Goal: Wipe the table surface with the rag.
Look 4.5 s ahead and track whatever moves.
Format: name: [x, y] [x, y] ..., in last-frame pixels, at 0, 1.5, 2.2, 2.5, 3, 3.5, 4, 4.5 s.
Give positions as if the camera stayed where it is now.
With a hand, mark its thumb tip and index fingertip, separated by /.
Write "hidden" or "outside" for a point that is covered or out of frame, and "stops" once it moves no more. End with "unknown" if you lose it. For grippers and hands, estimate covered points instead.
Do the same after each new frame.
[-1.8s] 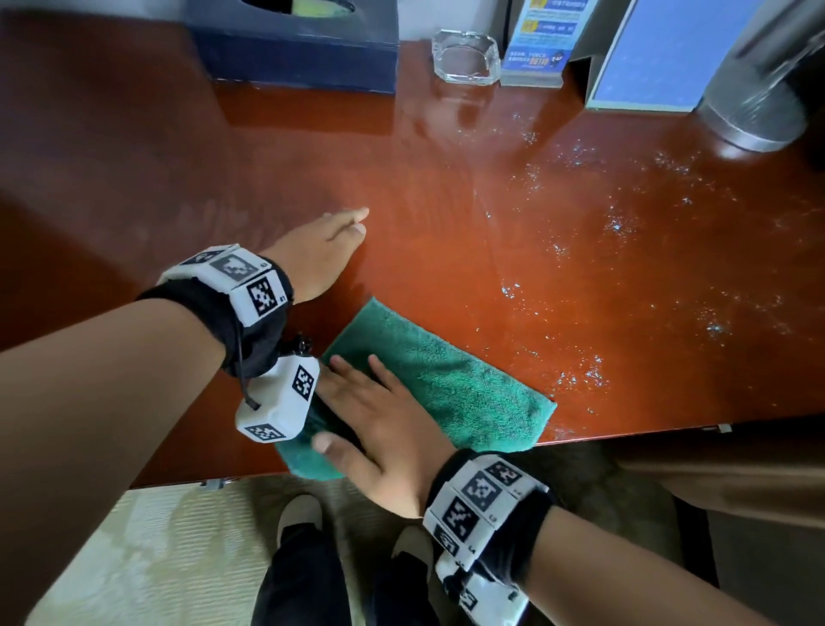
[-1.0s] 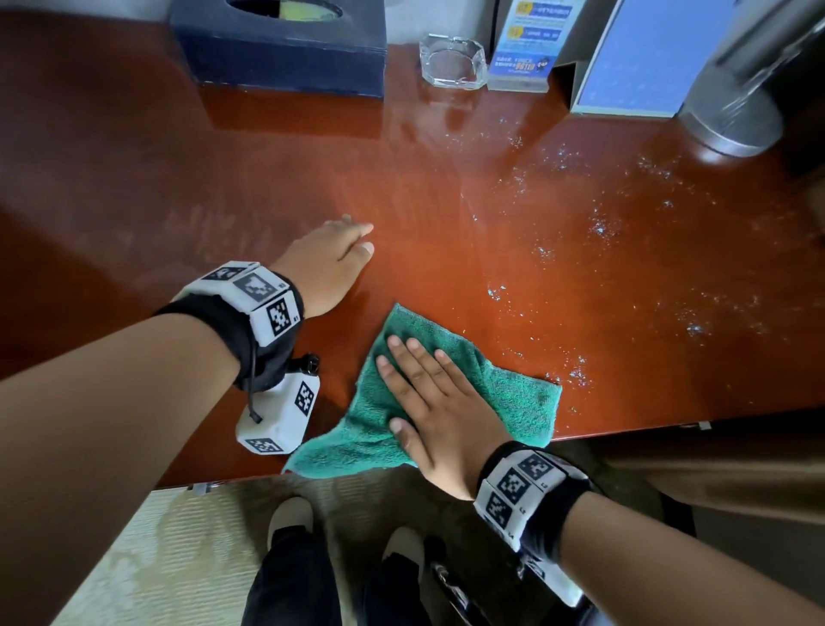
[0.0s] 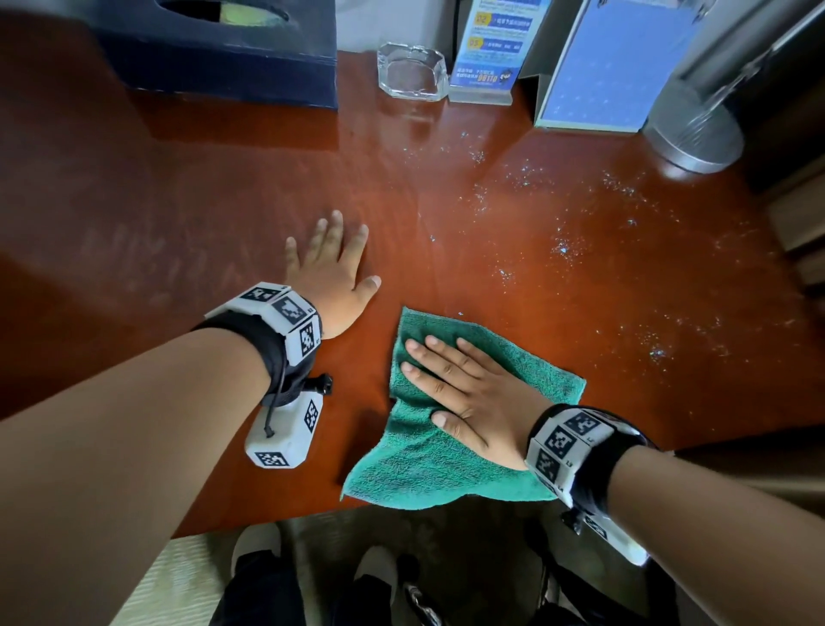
green rag: [458, 413] [446, 297] [426, 240] [419, 227] [418, 216] [431, 201] [452, 199] [475, 210]
left hand: [377, 273]/[362, 222] [377, 279]/[359, 226] [381, 280]/[361, 245] [378, 281]/[359, 239] [381, 278]/[360, 229] stops
right hand: [430, 406]/[407, 359] [401, 265]/[387, 226] [376, 203]/[366, 167] [377, 184]/[369, 144] [390, 166]/[391, 128] [417, 155]/[427, 118] [439, 153]/[458, 119] [474, 168]/[505, 143]

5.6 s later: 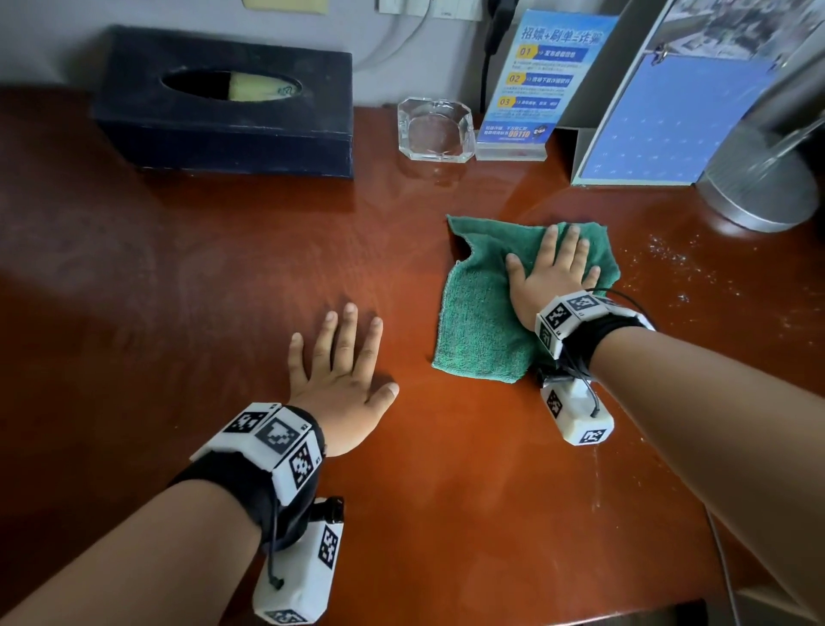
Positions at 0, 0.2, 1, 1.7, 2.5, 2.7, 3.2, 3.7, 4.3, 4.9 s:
green rag: [516, 294] [524, 303] [542, 364] [546, 437] [571, 531] [568, 529] [599, 527] [628, 526] [657, 501] [678, 466]
left hand: [395, 381]/[374, 319] [395, 379]/[375, 318] [397, 377]/[375, 316] [396, 374]/[375, 314] [535, 387]/[523, 327] [554, 392]/[540, 333] stops
right hand: [511, 254]/[556, 227] [523, 271]/[574, 245] [544, 334]/[604, 310] [549, 407]/[614, 378] [588, 495]/[619, 433] [571, 495]/[607, 442] [599, 517]/[602, 452] [596, 511]/[613, 445] [620, 497]/[607, 432] [634, 455]/[602, 398]

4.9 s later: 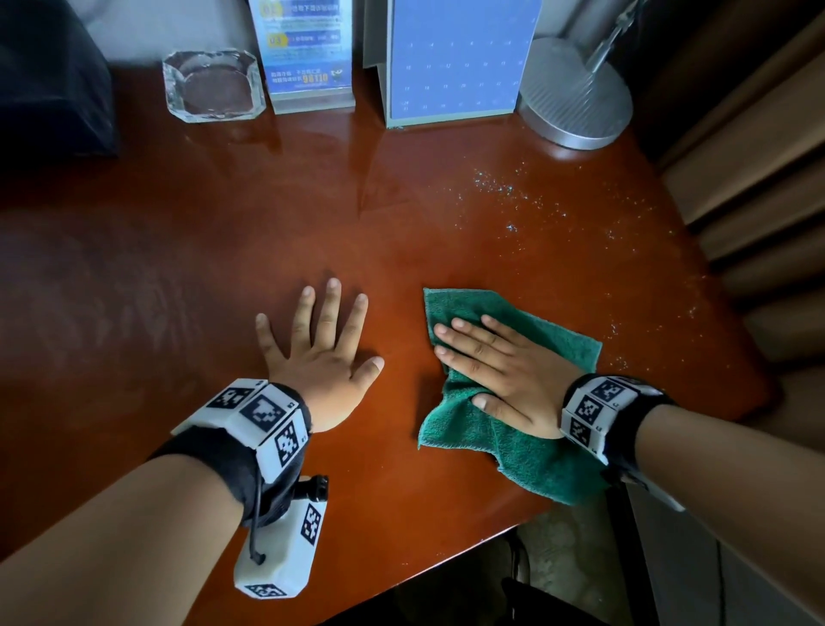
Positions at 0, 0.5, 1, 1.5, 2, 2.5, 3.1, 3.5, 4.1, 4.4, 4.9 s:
green rag: [511, 394] [501, 339] [475, 281] [464, 237] [470, 210] [491, 217] [526, 260] [539, 297] [545, 335] [547, 369] [570, 406]
left hand: [382, 352]/[359, 295] [380, 354]/[359, 295] [382, 357]/[361, 294] [384, 343]/[362, 290] [383, 341]/[364, 290] [383, 344]/[364, 291] [383, 355]/[361, 294] [384, 356]/[362, 293] [385, 355]/[363, 295] [456, 329]/[440, 263] [525, 332]/[503, 283]
right hand: [470, 393]/[440, 343] [455, 338]/[425, 295] [427, 278]/[401, 237] [424, 210]/[414, 171] [448, 176]/[457, 135] [473, 178]/[503, 145] [511, 221]/[550, 193] [527, 261]/[572, 234] [532, 298]/[578, 267] [534, 328]/[578, 291] [550, 369]/[573, 318]

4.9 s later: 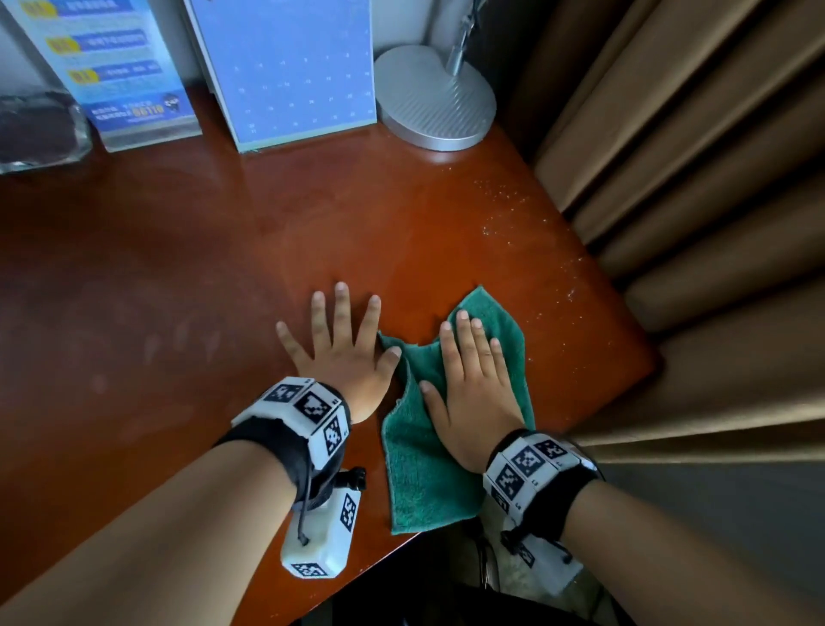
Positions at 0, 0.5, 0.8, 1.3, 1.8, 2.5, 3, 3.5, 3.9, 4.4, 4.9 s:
green rag: [451, 410] [478, 405] [500, 393] [523, 371] [544, 350] [557, 328] [551, 336] [566, 341] [566, 317] [532, 260] [491, 218]
left hand: [398, 343]/[375, 295] [400, 345]/[374, 294] [400, 345]/[374, 294] [418, 307]/[392, 257] [417, 306]/[391, 255] [417, 305]/[391, 254] [420, 305]/[393, 253] [420, 304]/[394, 250] [419, 304]/[392, 252] [426, 290]/[395, 246] [426, 291]/[396, 247]
right hand: [424, 377]/[449, 320] [443, 395]/[446, 336] [474, 403]/[456, 347] [504, 388]/[470, 345] [520, 360]/[481, 322] [528, 338]/[489, 307] [521, 359]/[509, 306] [554, 370]/[522, 325] [558, 341]/[518, 312] [519, 280]/[486, 250] [476, 232]/[448, 201]

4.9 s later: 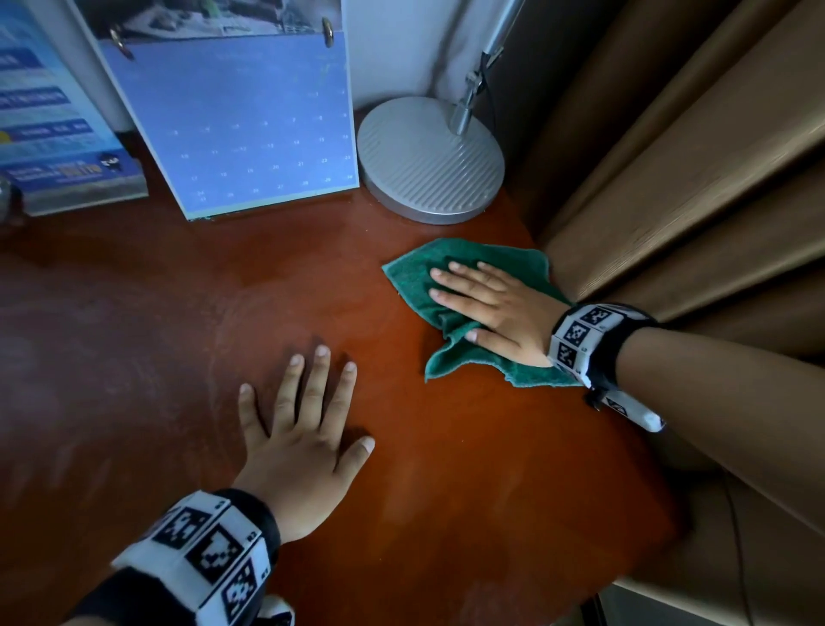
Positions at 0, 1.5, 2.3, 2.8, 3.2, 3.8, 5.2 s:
green rag: [483, 312] [537, 311] [595, 240] [564, 325] [565, 321] [629, 392] outside
left hand: [374, 434]/[351, 358] [373, 436]/[350, 360] [372, 432]/[348, 361] [373, 432]/[350, 361] [374, 431]/[350, 360] [367, 433]/[355, 359] outside
right hand: [463, 329]/[434, 287] [528, 261]/[545, 266] [623, 181]/[625, 180] [555, 335]/[572, 305] [560, 346]/[563, 307] [633, 400]/[642, 405] outside

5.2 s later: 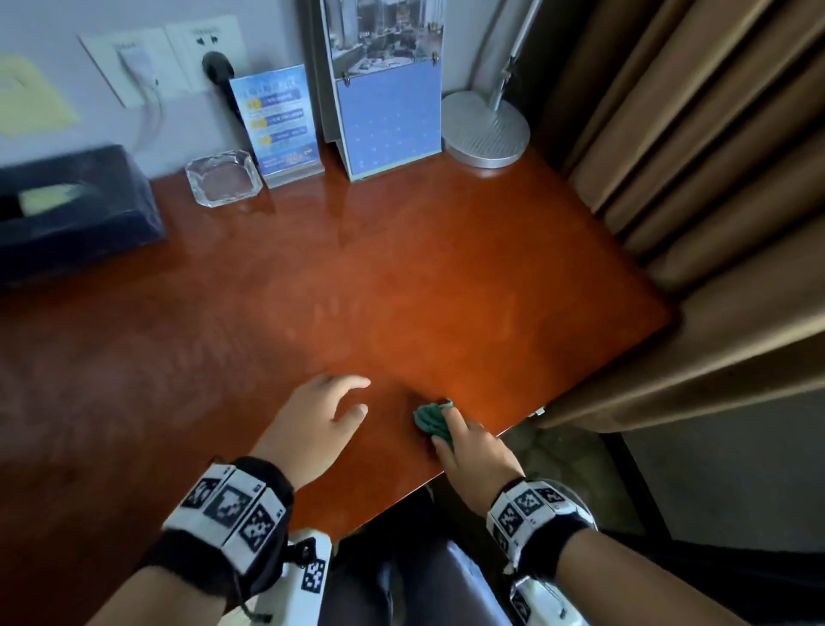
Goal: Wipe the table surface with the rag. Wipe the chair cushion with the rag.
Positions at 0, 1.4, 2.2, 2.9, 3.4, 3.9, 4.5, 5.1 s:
green rag: [434, 419] [322, 504] outside outside outside outside outside outside
left hand: [364, 399]/[371, 372] [304, 468]/[294, 421] [315, 619]/[344, 592] outside outside outside outside outside
right hand: [433, 433]/[440, 409] [306, 517]/[323, 486] outside outside outside outside outside outside

